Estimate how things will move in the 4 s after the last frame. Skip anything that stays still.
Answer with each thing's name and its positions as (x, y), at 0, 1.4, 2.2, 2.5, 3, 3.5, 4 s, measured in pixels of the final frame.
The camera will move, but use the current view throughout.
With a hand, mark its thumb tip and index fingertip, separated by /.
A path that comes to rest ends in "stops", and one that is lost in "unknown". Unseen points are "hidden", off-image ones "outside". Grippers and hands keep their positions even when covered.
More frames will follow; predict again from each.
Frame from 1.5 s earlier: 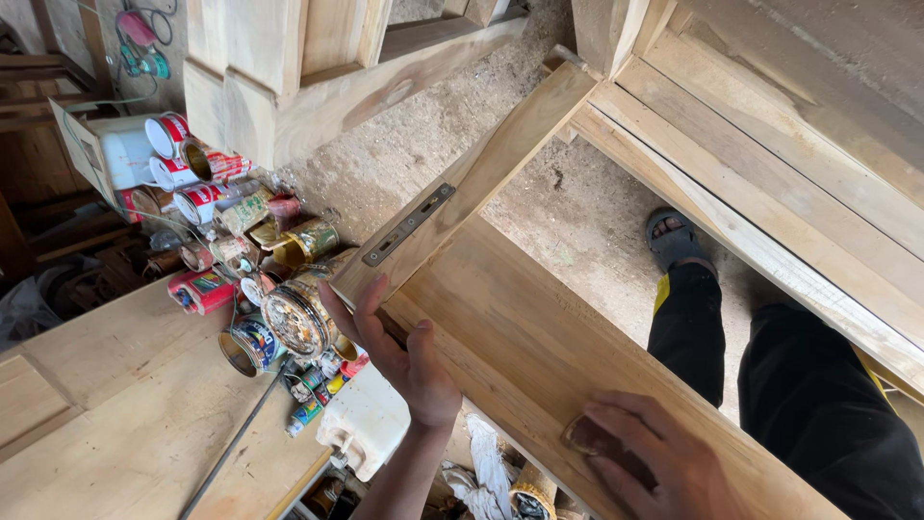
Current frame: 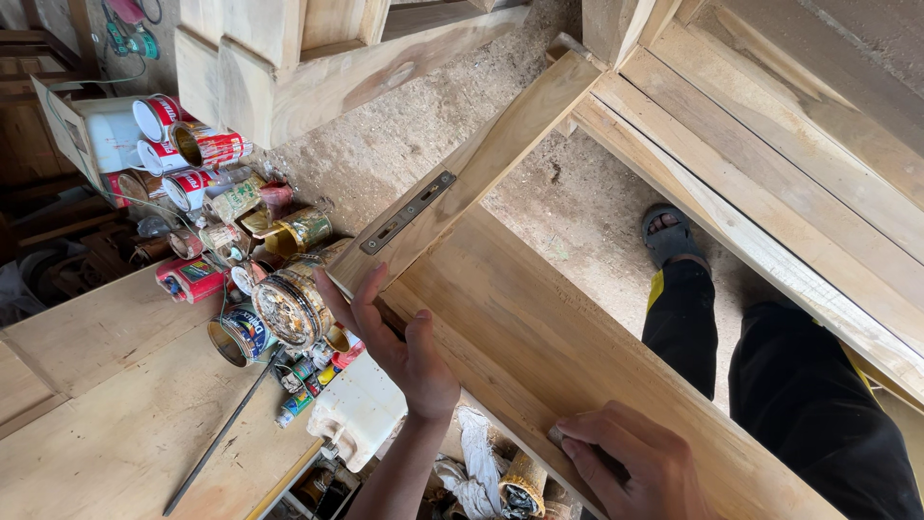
wooden bed end frame with wide board: (553, 347) (560, 353) (567, 354) (564, 359) (567, 360) (592, 352) (594, 347)
small folded piece of sandpaper: (585, 448) (602, 463) (591, 451) (603, 465) (577, 439) (519, 389) (523, 395)
left hand: (419, 316)/(385, 266) (419, 321)/(387, 271) (421, 323)/(389, 273) (421, 323)/(386, 274) (417, 322)/(387, 274) (403, 322)/(384, 273) (400, 321)/(387, 272)
right hand: (574, 442)/(570, 427) (565, 447)/(554, 434) (564, 448)/(552, 433) (560, 444)/(549, 436) (558, 432)/(546, 419) (506, 395)/(501, 386) (504, 398)/(499, 388)

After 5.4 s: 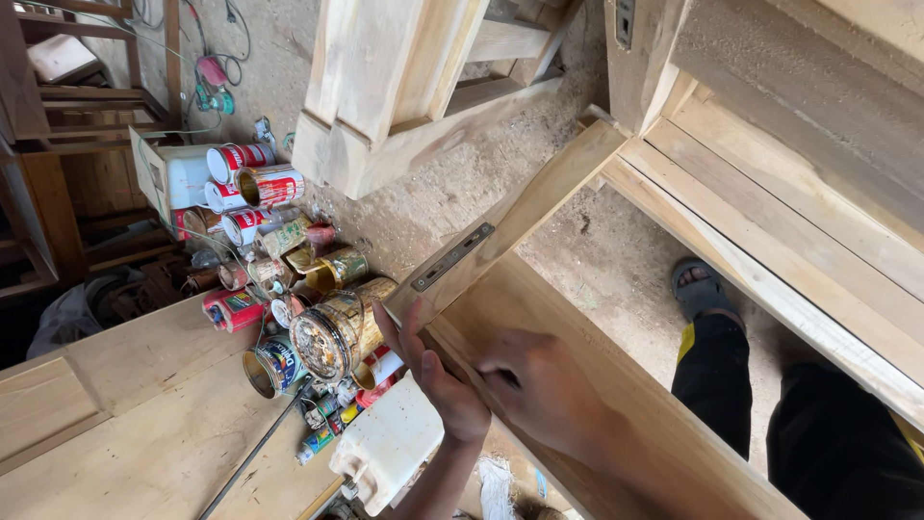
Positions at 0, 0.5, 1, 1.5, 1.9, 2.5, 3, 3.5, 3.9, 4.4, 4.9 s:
wooden bed end frame with wide board: (606, 393) (609, 389) (602, 385) (609, 389) (597, 388) (596, 399) (607, 402) (616, 411) (628, 430) (686, 507) outside
small folded piece of sandpaper: (502, 376) (483, 353) (511, 371) (516, 380) (558, 425) (619, 492) outside outside outside outside outside
left hand: (413, 357)/(410, 296) (411, 359)/(397, 298) (409, 359)/(392, 298) (409, 361)/(387, 303) (410, 362)/(387, 301) (416, 358)/(392, 300) (423, 351)/(397, 298) (430, 349)/(398, 291) (436, 348)/(405, 291) (451, 351)/(403, 303) (534, 406)/(406, 336)
right hand: (499, 390)/(493, 383) (479, 356)/(465, 348) (486, 370)/(477, 362) (494, 380)/(485, 372) (553, 431)/(554, 424) (587, 473)/(579, 464) (612, 495)/(600, 487) outside outside outside outside

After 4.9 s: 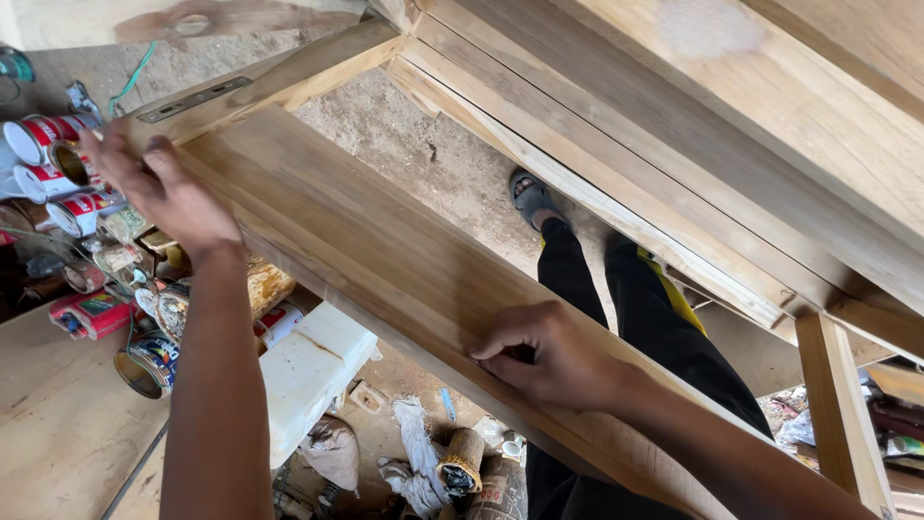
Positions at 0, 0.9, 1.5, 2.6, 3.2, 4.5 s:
wooden bed end frame with wide board: (440, 289) (464, 307) (461, 302) (468, 292) (471, 294) (464, 305)
small folded piece of sandpaper: (513, 352) (603, 420) (599, 412) (668, 356) (603, 299) (629, 333)
left hand: (118, 97)/(30, 79) (143, 109)/(101, 82) (149, 110)/(73, 79) (143, 104)/(106, 80) (145, 103)/(60, 77) (159, 134)/(82, 108)
right hand: (486, 365)/(476, 361) (572, 420)/(563, 415) (568, 409)/(558, 401) (639, 353)/(631, 344) (568, 293)/(555, 286) (588, 335)/(574, 328)

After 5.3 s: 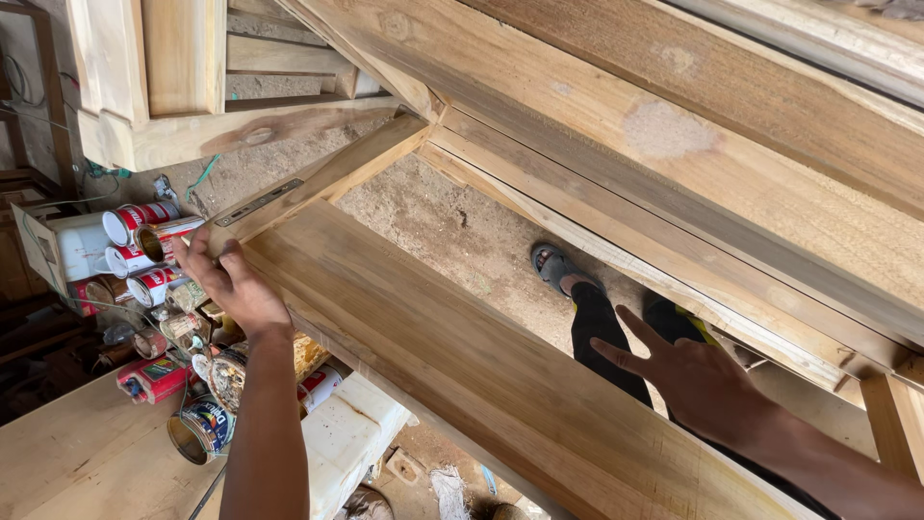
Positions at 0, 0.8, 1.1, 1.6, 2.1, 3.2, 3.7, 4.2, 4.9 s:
wooden bed end frame with wide board: (491, 376) (494, 371) (493, 370) (492, 369) (490, 368) (490, 368) (496, 368) (501, 367) (474, 357)
small folded piece of sandpaper: hidden hidden hidden hidden (692, 406) (642, 411) (616, 393) (595, 363) (599, 373)
left hand: (223, 235)/(191, 217) (222, 235)/(194, 214) (224, 234)/(205, 213) (220, 234)/(203, 211) (220, 230)/(200, 210) (225, 234)/(205, 212) (221, 230)/(199, 206) (225, 223)/(190, 203) (236, 233)/(209, 215)
right hand: (681, 389)/(584, 347) (684, 352)/(594, 352) (680, 353)/(610, 347) (685, 392)/(592, 367) (685, 424)/(675, 407) (625, 420)/(612, 401) (619, 411)/(602, 391) (601, 381)/(582, 365) (593, 380)/(581, 367)

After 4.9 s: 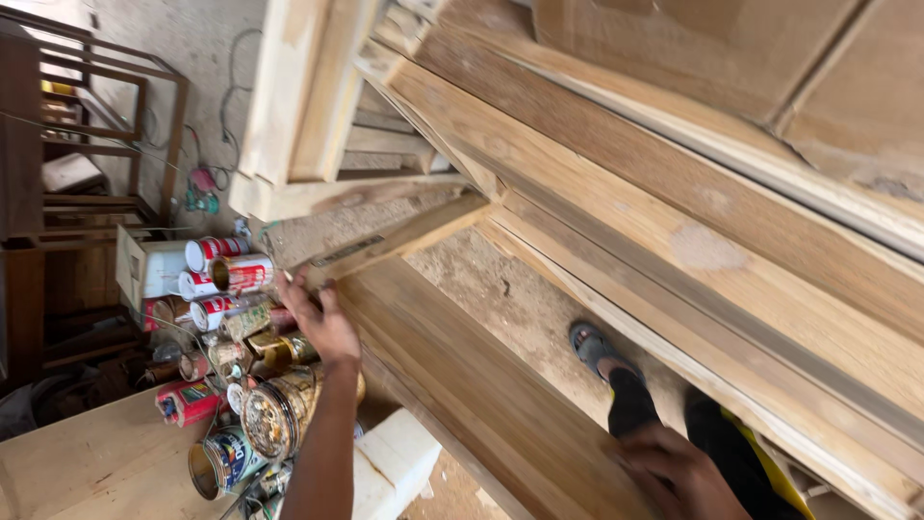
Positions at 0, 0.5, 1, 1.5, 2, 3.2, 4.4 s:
wooden bed end frame with wide board: (513, 426) (491, 406) (463, 395) (461, 383) (455, 381) (433, 360) (429, 360)
small folded piece of sandpaper: (635, 462) (506, 357) (503, 357) (532, 383) (497, 358) (448, 317) (379, 256)
left hand: (327, 283)/(309, 266) (317, 285)/(305, 264) (300, 284)/(272, 265) (307, 285)/(278, 265) (311, 288)/(280, 268) (308, 280)/(279, 262) (292, 279)/(284, 255)
right hand: (628, 468)/(617, 453) (501, 367)/(497, 359) (501, 367)/(491, 353) (531, 391)/(523, 381) (499, 365)/(487, 351) (446, 321)/(433, 310) (382, 269)/(376, 260)

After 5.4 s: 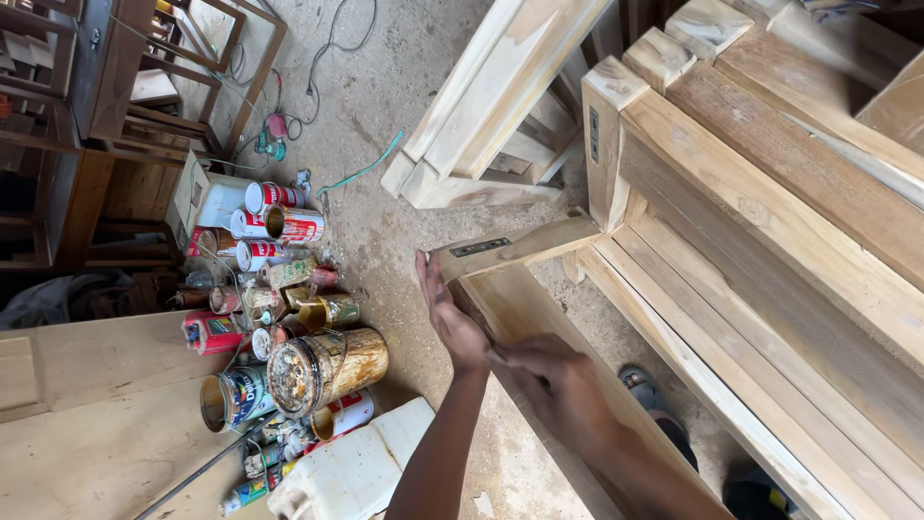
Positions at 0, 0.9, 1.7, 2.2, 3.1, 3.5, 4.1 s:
wooden bed end frame with wide board: (570, 433) (574, 426) (559, 420) (560, 413) (567, 409) outside outside
small folded piece of sandpaper: (502, 357) (485, 333) (460, 304) (483, 323) (594, 429) outside outside
left hand: (438, 289)/(437, 251) (418, 298)/(434, 258) (415, 297)/(436, 255) (418, 294)/(436, 253) (422, 288)/(421, 249) (467, 287)/(392, 247) outside
right hand: (520, 378)/(505, 358) (503, 357)/(493, 337) (481, 326)/(473, 309) (486, 326)/(477, 311) (584, 432)/(580, 414) outside outside

